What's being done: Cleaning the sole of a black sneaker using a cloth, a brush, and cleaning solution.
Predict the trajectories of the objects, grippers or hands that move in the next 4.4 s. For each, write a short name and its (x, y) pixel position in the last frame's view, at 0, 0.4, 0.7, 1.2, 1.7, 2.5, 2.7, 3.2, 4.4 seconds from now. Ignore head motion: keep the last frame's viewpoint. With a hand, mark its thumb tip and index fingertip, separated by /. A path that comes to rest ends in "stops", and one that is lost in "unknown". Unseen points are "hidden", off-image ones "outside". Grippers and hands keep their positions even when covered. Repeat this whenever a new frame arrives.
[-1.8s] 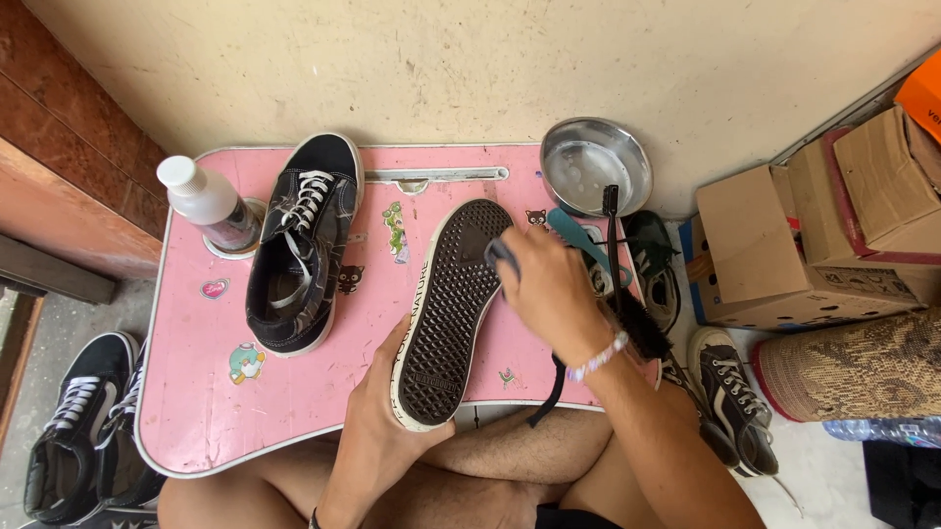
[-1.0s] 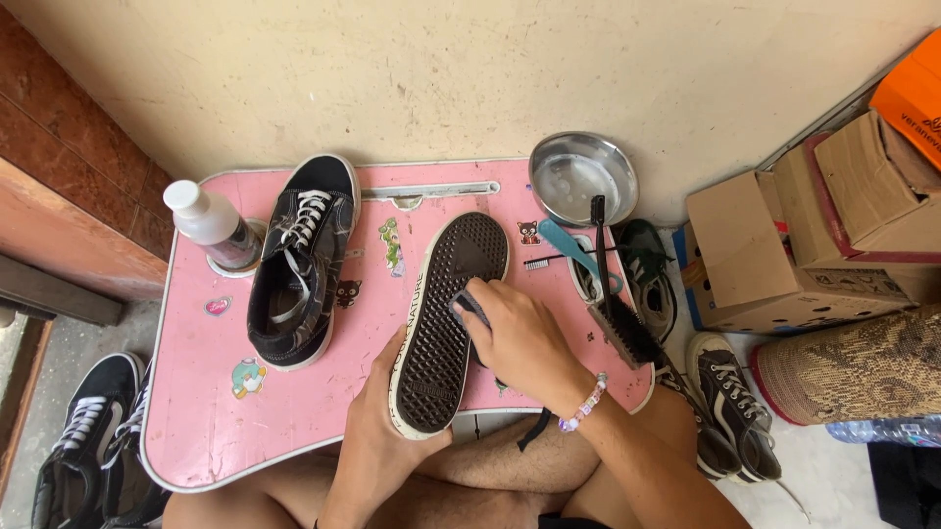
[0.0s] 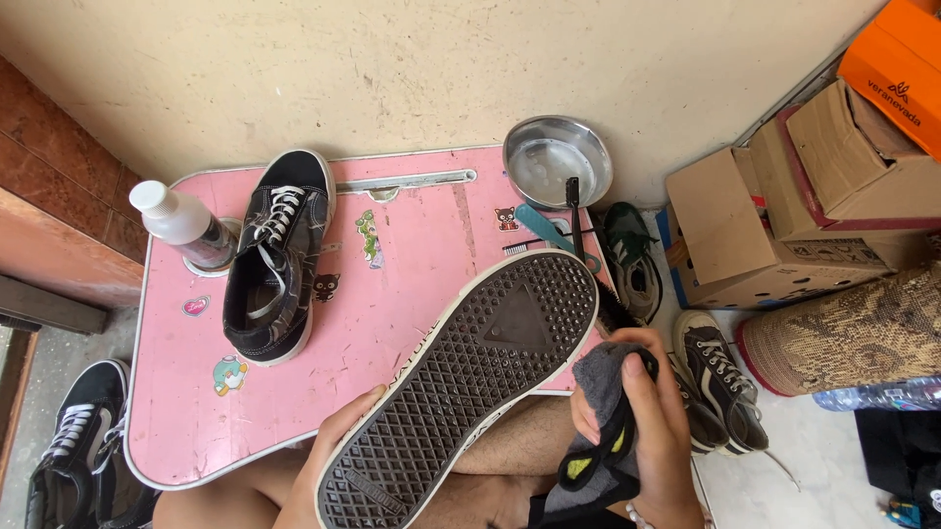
black sneaker with white sole trim: (459, 385) (456, 398) (461, 396) (468, 397) (472, 395) (450, 351) (449, 338) (442, 368) (445, 358)
dark gray cloth: (606, 419) (543, 365) (548, 357) (552, 353) (559, 346) (583, 433) (502, 427) (543, 382) (516, 330)
left hand: (382, 466)/(378, 397) (426, 513)/(416, 396) (433, 516)/(417, 398) (446, 521)/(427, 394) (460, 512)/(434, 392) (433, 475)/(383, 360) (440, 466)/(391, 345) (422, 479)/(392, 368) (410, 471)/(399, 364)
right hand: (626, 361)/(606, 344) (524, 369)/(536, 344) (541, 359)/(550, 334) (540, 346)/(550, 336) (548, 339)/(558, 332) (587, 356)/(556, 360) (504, 410)/(497, 403) (545, 337)/(549, 339) (506, 312)/(520, 326)

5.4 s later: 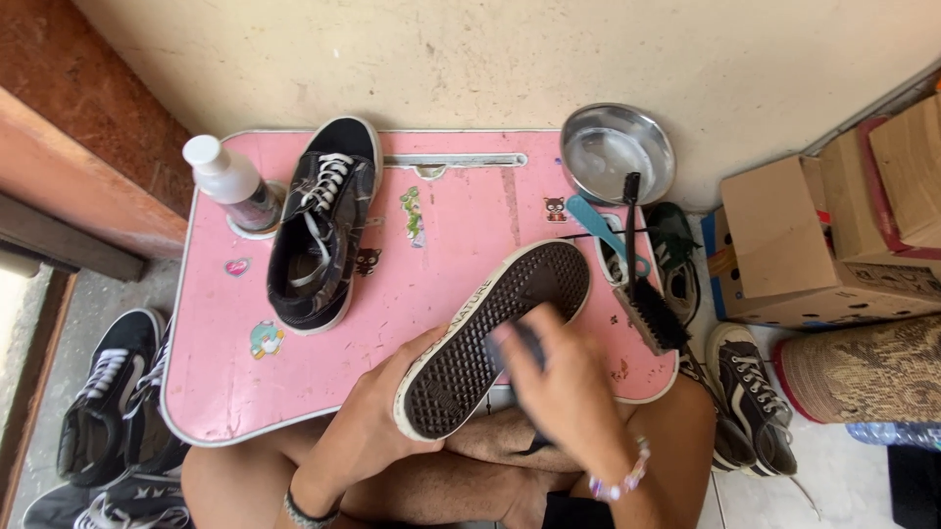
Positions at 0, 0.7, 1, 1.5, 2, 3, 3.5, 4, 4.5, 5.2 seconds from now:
black sneaker with white sole trim: (490, 336) (490, 323) (493, 326) (490, 330) (490, 323) (485, 323) (467, 327) (491, 342) (484, 337) (497, 331)
dark gray cloth: (516, 348) (540, 337) (543, 315) (544, 289) (478, 389) (572, 326) (561, 343) (540, 347) (512, 403) (530, 422)
left hand: (440, 448)/(442, 333) (448, 433)/(444, 317) (452, 443)/(446, 324) (451, 440)/(443, 326) (448, 441)/(444, 326) (448, 430)/(440, 327) (435, 420)/(407, 319) (499, 436)/(441, 344) (474, 425)/(433, 349) (415, 395)/(438, 340)
right hand: (497, 335)/(511, 334) (533, 341)/(541, 309) (533, 307)/(535, 297) (532, 278)/(537, 273) (460, 385)/(464, 366) (561, 315)/(573, 305) (544, 336)/(555, 315) (521, 339)/(534, 321) (495, 399)/(501, 373) (516, 411)/(528, 389)

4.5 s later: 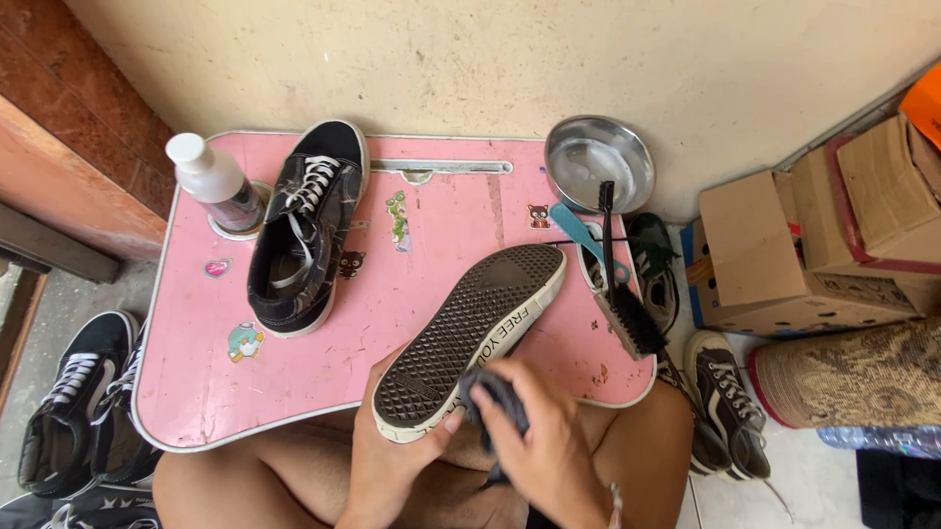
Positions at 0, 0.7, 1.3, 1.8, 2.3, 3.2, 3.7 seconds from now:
black sneaker with white sole trim: (466, 338) (480, 332) (479, 342) (472, 352) (407, 298) (425, 292) (427, 290)
dark gray cloth: (494, 403) (512, 420) (539, 366) (531, 462) (531, 470) (513, 459) (510, 446)
left hand: (457, 425)/(416, 351) (398, 395)/(421, 341) (426, 408)/(429, 352) (402, 374)/(425, 349) (443, 404)/(378, 303) (429, 336)/(418, 349) (406, 340)/(421, 313)
right hand: (477, 398)/(483, 373) (498, 410)/(510, 389) (525, 341)/(532, 332) (536, 444)/(521, 433) (535, 457)/(525, 447) (520, 438)/(503, 429) (518, 424)/(496, 417)

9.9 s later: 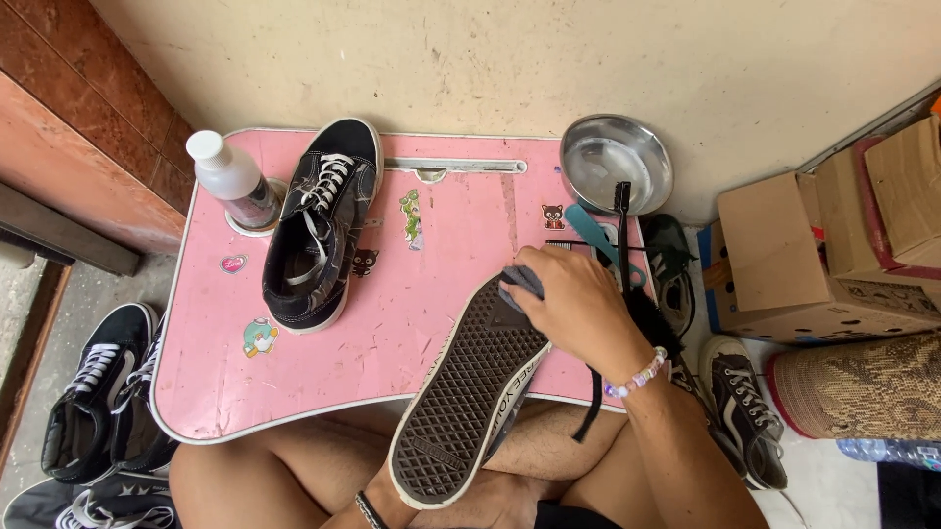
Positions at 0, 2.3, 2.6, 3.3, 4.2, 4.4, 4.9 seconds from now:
black sneaker with white sole trim: hidden hidden hidden hidden (468, 399) (499, 367) (504, 331)
dark gray cloth: (520, 285) (526, 301) (525, 299) (551, 341) (525, 317) stops
right hand: (515, 284)/(512, 273) (515, 316)/(511, 311) (510, 318)/(506, 315) (533, 359)/(529, 342) (661, 399)/(548, 362) (605, 470)/(541, 397) (533, 436)/(548, 344)

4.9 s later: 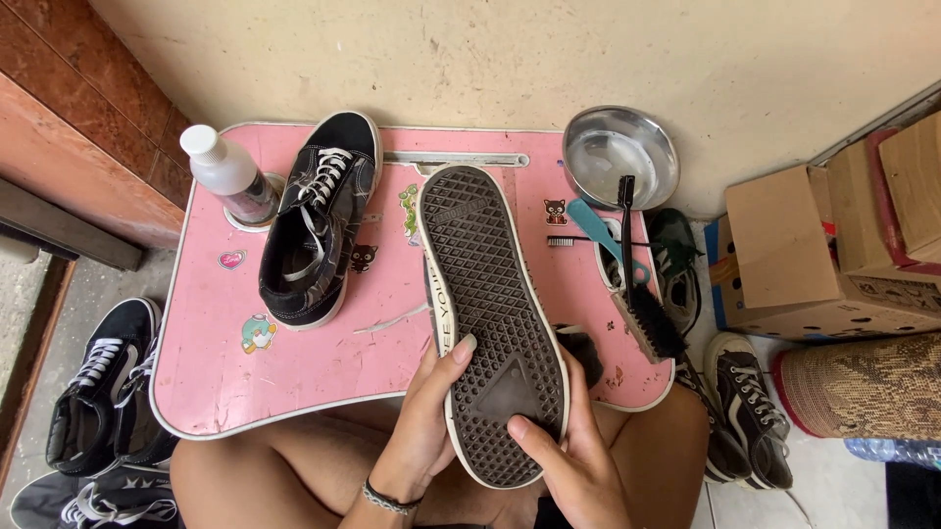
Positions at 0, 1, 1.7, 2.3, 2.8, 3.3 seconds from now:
black sneaker with white sole trim: (490, 323) (419, 279) (436, 296) (406, 288) (399, 283) (447, 278)
dark gray cloth: (578, 353) (536, 381) (549, 392) (554, 333) (536, 346) (493, 342)
left hand: (464, 348)/(479, 307) (381, 286)/(428, 254) (392, 299)/(441, 274) (371, 306)/(408, 282) (351, 286)/(416, 269) (407, 301)/(442, 276)
right hand: (517, 428)/(534, 336) (559, 355)/(568, 335) (602, 340)/(580, 313) (615, 341)/(621, 315) (515, 307)/(519, 281) (491, 380)/(497, 339)

